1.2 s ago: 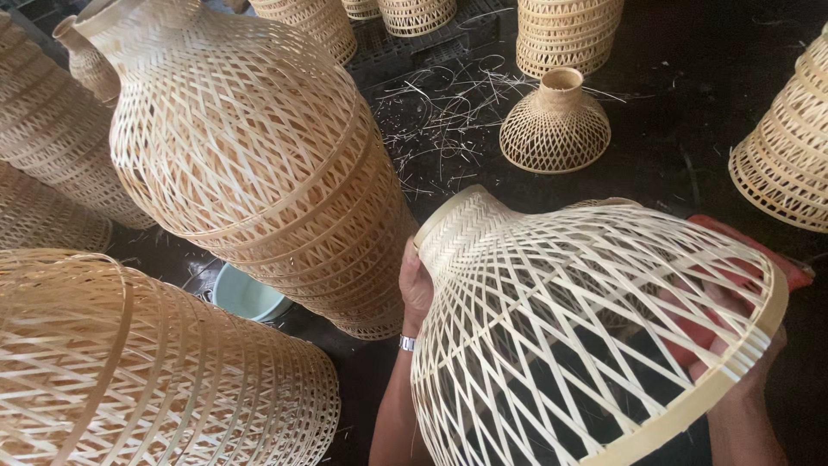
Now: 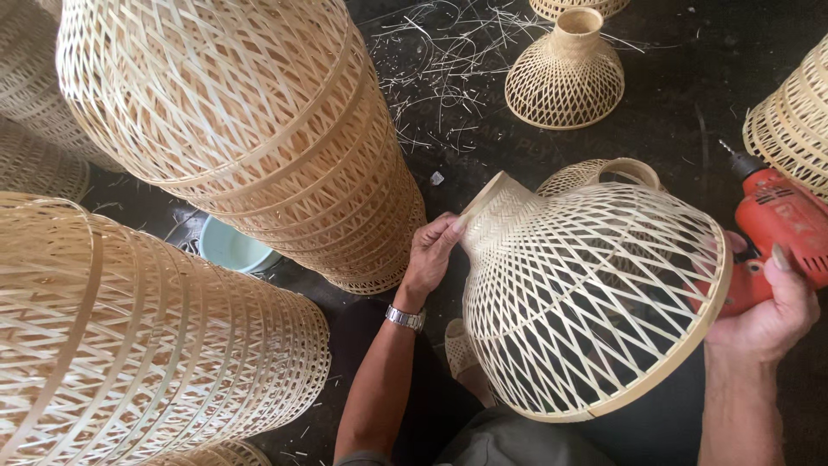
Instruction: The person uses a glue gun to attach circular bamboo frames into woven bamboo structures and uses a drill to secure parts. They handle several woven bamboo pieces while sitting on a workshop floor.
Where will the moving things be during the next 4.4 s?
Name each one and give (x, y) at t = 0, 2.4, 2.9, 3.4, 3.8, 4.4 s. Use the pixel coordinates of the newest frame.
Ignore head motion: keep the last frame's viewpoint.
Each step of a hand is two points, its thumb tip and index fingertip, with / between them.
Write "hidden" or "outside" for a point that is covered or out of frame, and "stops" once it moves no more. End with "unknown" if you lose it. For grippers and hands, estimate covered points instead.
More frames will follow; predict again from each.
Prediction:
red electric drill: (780, 233) (709, 247) (713, 255) (776, 277) (815, 294) outside
woven bamboo lampshade: (582, 291) hidden (243, 70) (203, 99) stops
woven bamboo lampshade: (598, 179) (598, 179) (598, 179) (598, 179) (598, 179) (657, 222)
right hand: (776, 266)/(760, 241) (694, 267)/(687, 256) (712, 274)/(703, 257) (764, 308)/(745, 298) (810, 324)/(793, 286) outside/(811, 297)

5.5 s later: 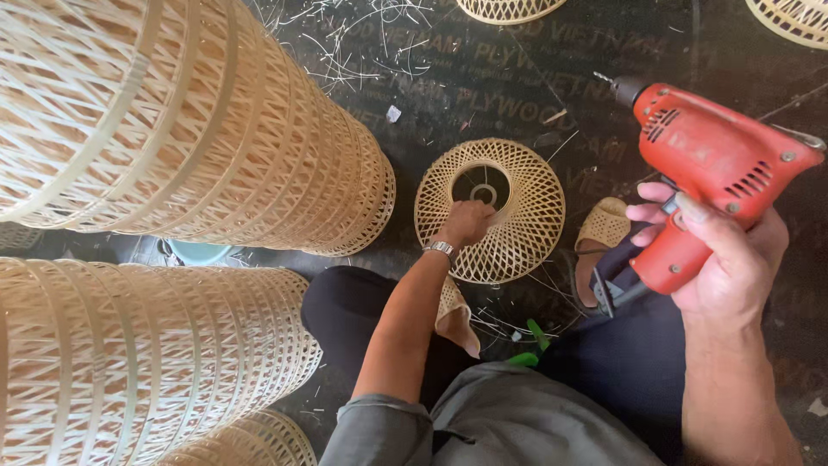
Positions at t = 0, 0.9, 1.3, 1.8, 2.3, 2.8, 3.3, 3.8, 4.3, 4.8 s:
red electric drill: (705, 162) (608, 259) (533, 288) (509, 286) (503, 282) (488, 280) (474, 282) (466, 285) (471, 281) (526, 286)
woven bamboo lampshade: (490, 211) (484, 245) (481, 270) stops
left hand: (484, 223)/(486, 222) (450, 213)/(454, 211) (447, 214)/(454, 218) (445, 211)/(453, 215) (446, 211)/(445, 216) (447, 211)/(444, 217) (449, 210)/(443, 216) (447, 212)/(443, 216) (446, 214)/(442, 218) (449, 215)/(456, 210)
right hand: (695, 209)/(688, 165) (605, 311)/(601, 263) (533, 338)/(541, 292) (506, 332)/(511, 298) (501, 327)/(508, 293) (491, 326)/(504, 280) (482, 324)/(497, 274) (464, 329)/(486, 274) (470, 321)/(491, 271) (521, 336)/(534, 289)

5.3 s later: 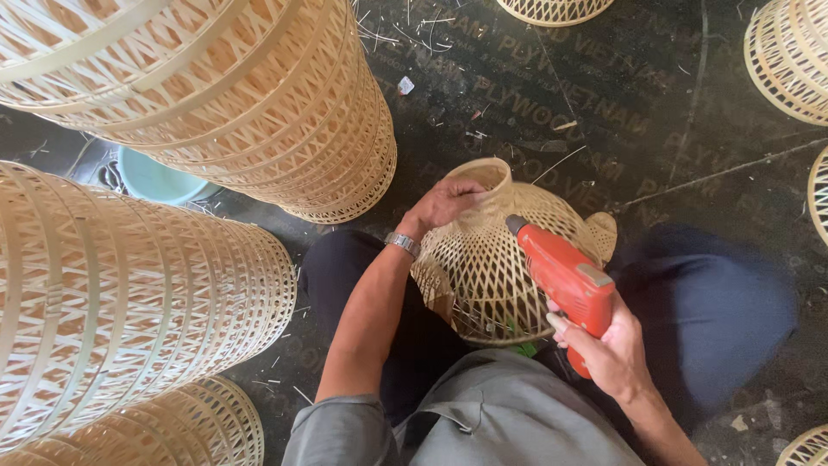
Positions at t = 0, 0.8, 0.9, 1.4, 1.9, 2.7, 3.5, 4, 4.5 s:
red electric drill: (564, 276) (551, 272) (550, 271) (542, 267) (539, 265) (542, 259) (529, 256) (617, 264) (635, 269)
woven bamboo lampshade: (505, 256) (506, 257) (505, 256) (504, 256) (498, 253) (500, 246) (503, 253) (503, 253) (515, 237)
left hand: (481, 200)/(485, 202) (488, 189)/(482, 200) (487, 189)/(481, 200) (488, 190)/(480, 201) (481, 190)/(475, 202) (481, 190)/(473, 197) (483, 190)/(476, 200) (491, 208)/(470, 213) (490, 205)/(489, 201)
right hand: (558, 322)/(569, 280) (545, 316)/(558, 278) (544, 317)/(556, 279) (538, 311)/(553, 271) (535, 308)/(548, 273) (538, 303)/(553, 268) (526, 297)/(552, 252) (602, 309)/(613, 271) (617, 308)/(625, 278)

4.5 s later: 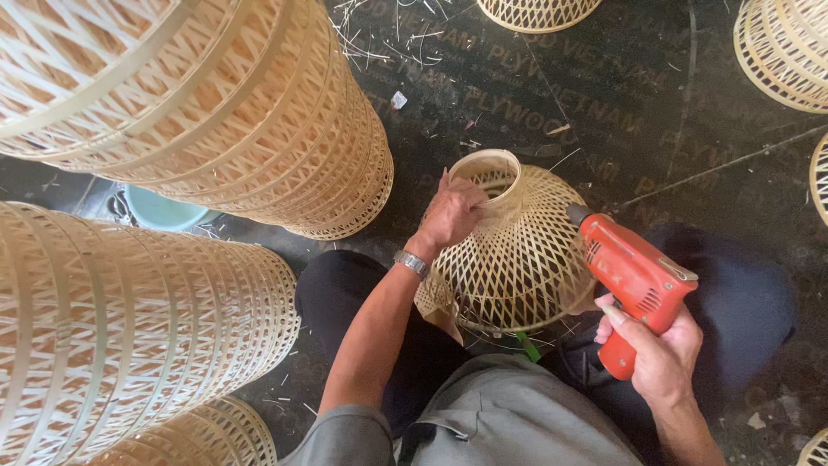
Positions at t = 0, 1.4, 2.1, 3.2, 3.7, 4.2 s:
red electric drill: (631, 272) (639, 276) (568, 287) (536, 278) (512, 279) (519, 278)
woven bamboo lampshade: (512, 243) (501, 232) (496, 266) stops
left hand: (486, 213)/(484, 209) (527, 210)/(518, 208) (455, 207)/(461, 205) (469, 209)/(463, 216) (471, 211)/(459, 218) (472, 213)/(473, 210)
right hand: (616, 312)/(622, 281) (625, 315)/(632, 284) (568, 335)/(569, 299) (538, 325)/(540, 293) (519, 322)/(536, 270) (521, 325)/(543, 269)

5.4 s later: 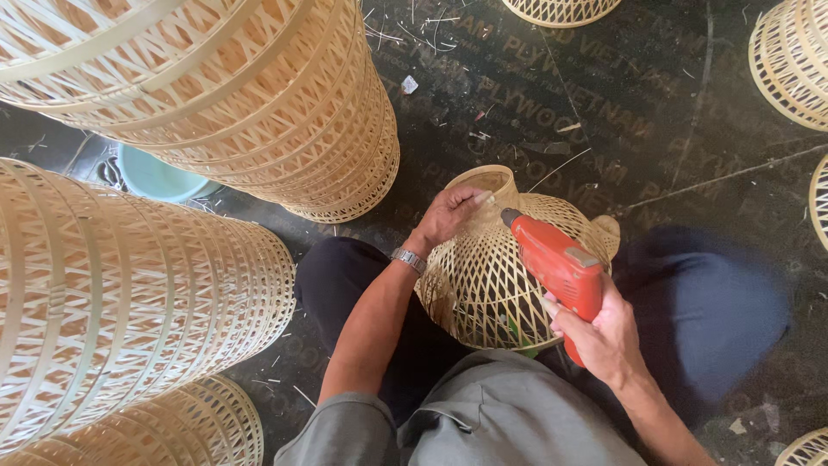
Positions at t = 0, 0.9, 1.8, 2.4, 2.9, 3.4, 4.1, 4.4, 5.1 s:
red electric drill: (556, 264) (579, 276) (668, 281) (707, 293) (676, 292) (578, 280) (557, 269) (553, 267) (537, 258)
woven bamboo lampshade: (507, 263) (505, 260) (514, 238) (459, 234) (480, 238) (498, 251) (511, 261) stops
left hand: (483, 199)/(492, 202) (484, 201)/(491, 194) (499, 200)/(488, 197) (478, 230)/(477, 221) (479, 213)/(471, 218) (474, 213)/(476, 210) (483, 197)/(475, 210) (485, 192)/(478, 206) (484, 194)/(471, 203)
right hand: (550, 306)/(558, 273) (574, 324)/(585, 277) (655, 321)/(660, 284) (701, 339)/(698, 301) (672, 338)/(670, 302) (576, 325)/(581, 280) (555, 312)/(563, 276) (554, 311)/(561, 275) (541, 297)/(561, 254)

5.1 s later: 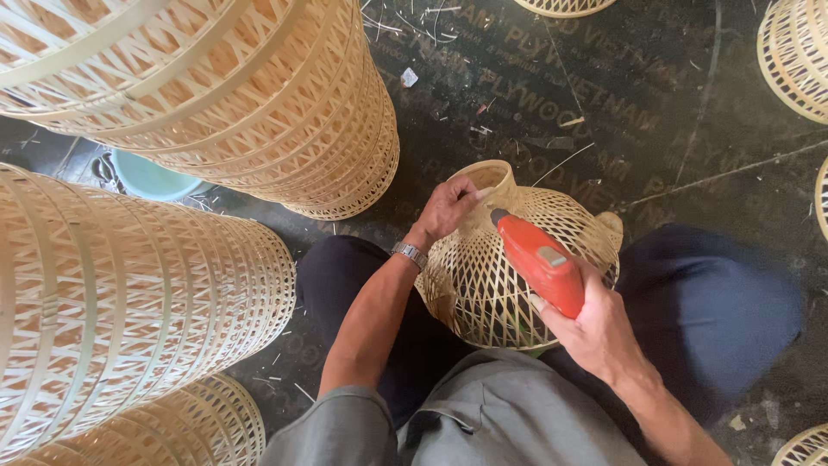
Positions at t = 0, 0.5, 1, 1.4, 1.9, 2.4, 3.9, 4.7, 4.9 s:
red electric drill: (538, 261) (556, 267) (567, 263) (565, 262) (548, 255) (681, 269) (773, 288) (783, 291) (783, 285)
woven bamboo lampshade: (511, 261) (510, 258) (511, 261) (511, 261) (512, 264) (513, 255) (646, 66) (626, 83) (629, 47)
left hand: (483, 194)/(471, 202) (482, 192)/(473, 202) (480, 194)/(473, 206) (482, 195)/(473, 207) (484, 197)/(473, 207) (481, 217)/(476, 196) (449, 238)/(524, 223) (524, 260)/(528, 245) (525, 251)/(536, 259)
right hand: (542, 301)/(562, 258) (557, 312)/(565, 267) (563, 305)/(568, 272) (560, 303)/(566, 270) (542, 290)/(554, 260) (672, 313)/(676, 271) (764, 326)/(745, 314) (770, 329)/(752, 313) (774, 328)/(757, 311)

